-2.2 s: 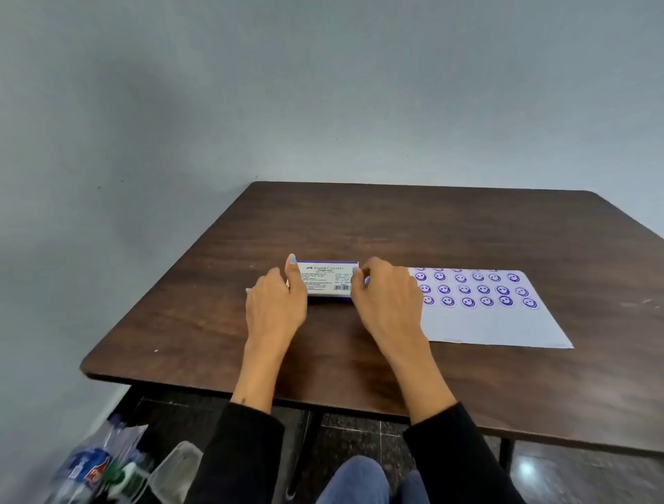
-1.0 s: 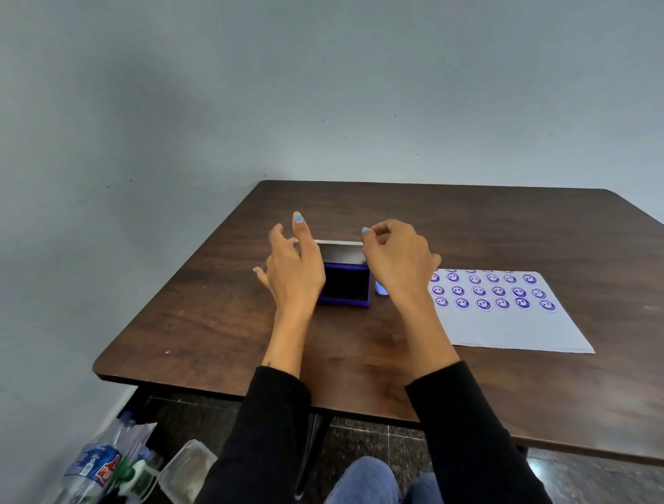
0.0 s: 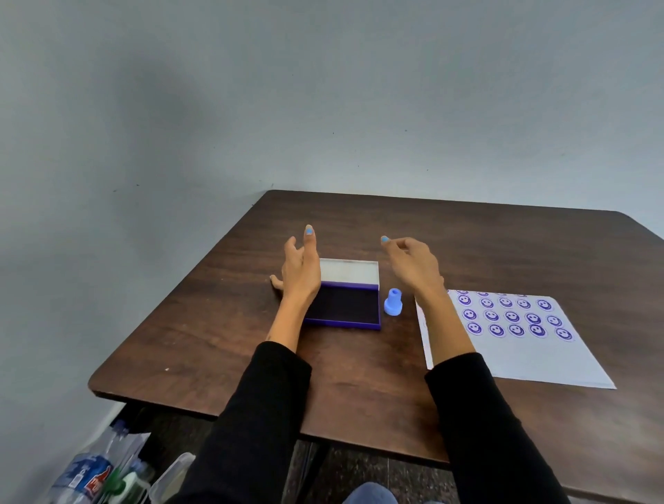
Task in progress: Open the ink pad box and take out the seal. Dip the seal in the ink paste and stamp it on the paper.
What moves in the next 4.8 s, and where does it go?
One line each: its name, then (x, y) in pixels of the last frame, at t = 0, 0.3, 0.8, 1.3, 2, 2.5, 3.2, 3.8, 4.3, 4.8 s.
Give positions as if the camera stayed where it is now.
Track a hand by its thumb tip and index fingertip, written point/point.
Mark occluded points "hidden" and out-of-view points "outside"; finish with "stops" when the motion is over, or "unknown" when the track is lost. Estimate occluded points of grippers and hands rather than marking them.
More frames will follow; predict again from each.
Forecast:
small blue seal stamp: (394, 300) (395, 307) (410, 269) (402, 272) (400, 269) (401, 271) (439, 251) (321, 286) (325, 298) (324, 298)
round blue stamp cap: (393, 310) (394, 312) (404, 270) (395, 277) (393, 274) (393, 276) (407, 311) stops
left hand: (304, 228)/(293, 236) (342, 244)/(337, 234) (401, 287)/(390, 258) (399, 278)/(389, 264) (399, 273)/(388, 261) (400, 277)/(393, 267) (347, 255)/(333, 252) (304, 274)/(294, 271) (315, 273)/(313, 266) (316, 272)/(315, 270)
right hand: (385, 233)/(384, 248) (375, 301)/(387, 284) (412, 249)/(414, 257) (397, 261)/(407, 261) (395, 259)/(406, 254) (404, 267)/(405, 254) (441, 248)/(438, 245) (317, 282)/(320, 270) (318, 292)/(321, 280) (314, 296)/(320, 283)

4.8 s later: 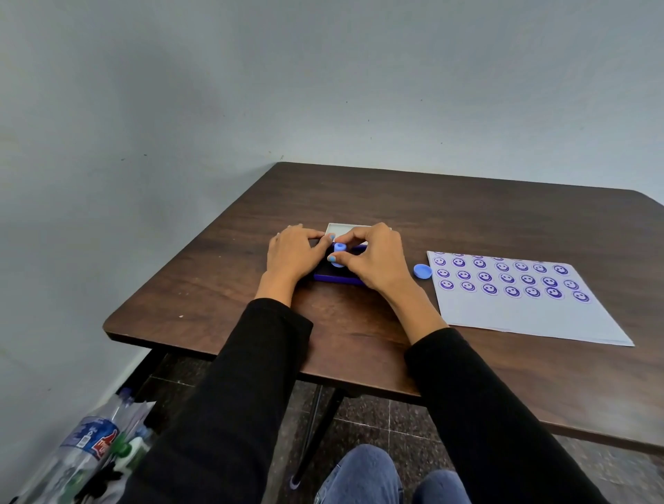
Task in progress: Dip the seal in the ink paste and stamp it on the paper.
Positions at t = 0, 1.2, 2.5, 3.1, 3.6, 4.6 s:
small blue seal stamp: (339, 255) (481, 257) (457, 287) (454, 286) (454, 286) (508, 264)
left hand: (329, 234)/(327, 234) (432, 283)/(429, 258) (451, 304)/(445, 274) (448, 304)/(444, 272) (446, 303)/(443, 272) (440, 283)/(429, 248)
right hand: (328, 254)/(334, 242) (482, 242)/(492, 245) (445, 277)/(459, 275) (439, 284)/(453, 281) (441, 284)/(452, 281) (501, 246)/(514, 258)

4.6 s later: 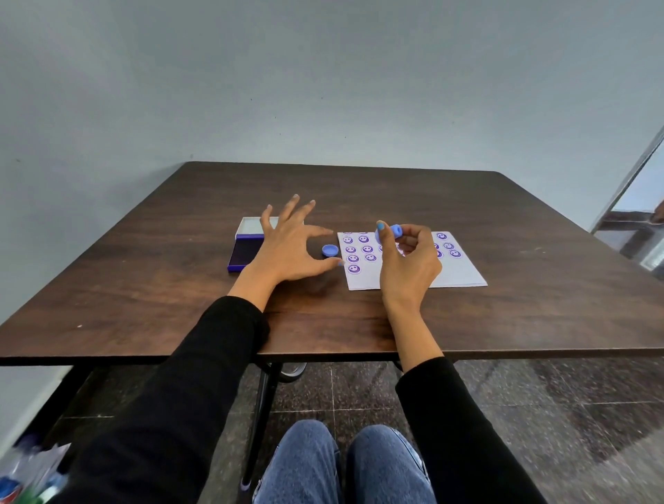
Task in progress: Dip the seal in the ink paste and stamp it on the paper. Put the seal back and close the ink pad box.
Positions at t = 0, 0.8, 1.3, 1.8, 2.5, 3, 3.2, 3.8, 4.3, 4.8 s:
purple ink pad box with white lid: (253, 242) (253, 242) (253, 242) (253, 242) (253, 242) (253, 242) (253, 242) (253, 242) (253, 242) (256, 228)
small blue seal stamp: (390, 233) (387, 196) (315, 188) (303, 201) (308, 199) (310, 200) (317, 206) (321, 235) stops
round blue stamp cap: (330, 250) (312, 219) (292, 208) (297, 210) (303, 204) (305, 207) (314, 216) (325, 246) stops
left hand: (343, 258)/(333, 229) (317, 220)/(311, 212) (297, 207)/(286, 196) (302, 210)/(296, 198) (298, 211)/(297, 189) (303, 212)/(300, 192) (288, 215)/(285, 182) (249, 205)/(247, 183) (227, 186)/(235, 216) (226, 178)/(235, 214)
right hand: (382, 219)/(394, 228) (392, 188)/(399, 195) (316, 186)/(324, 188) (302, 193)/(309, 195) (310, 199)/(311, 193) (307, 201)/(313, 196) (316, 210)/(316, 199) (319, 231)/(318, 224) (306, 190)/(316, 215) (289, 197)/(304, 215)

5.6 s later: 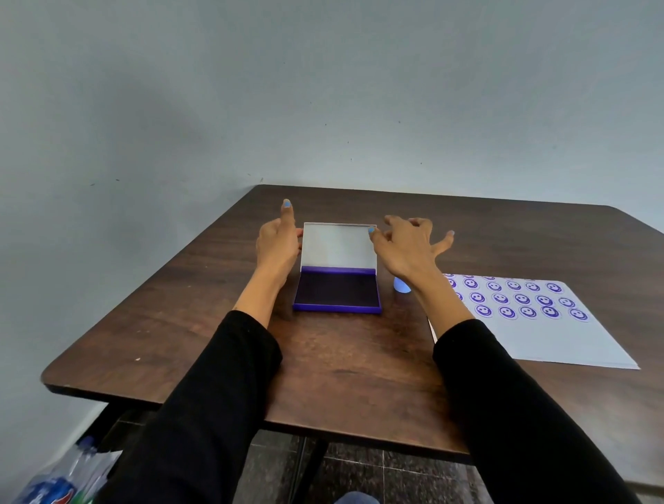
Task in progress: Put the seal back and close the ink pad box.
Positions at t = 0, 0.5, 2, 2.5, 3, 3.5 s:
purple ink pad box with white lid: (338, 267) (342, 270) (345, 298) stops
left hand: (288, 200)/(301, 227) (305, 230)/(305, 213) (309, 299)/(305, 286) (309, 304)/(304, 291) (314, 310)/(303, 293) (328, 309)/(304, 266)
right hand: (378, 227)/(380, 232) (383, 222)/(382, 219) (381, 305)/(374, 295) (383, 307)/(374, 299) (386, 297)/(380, 290) (407, 280)/(400, 268)

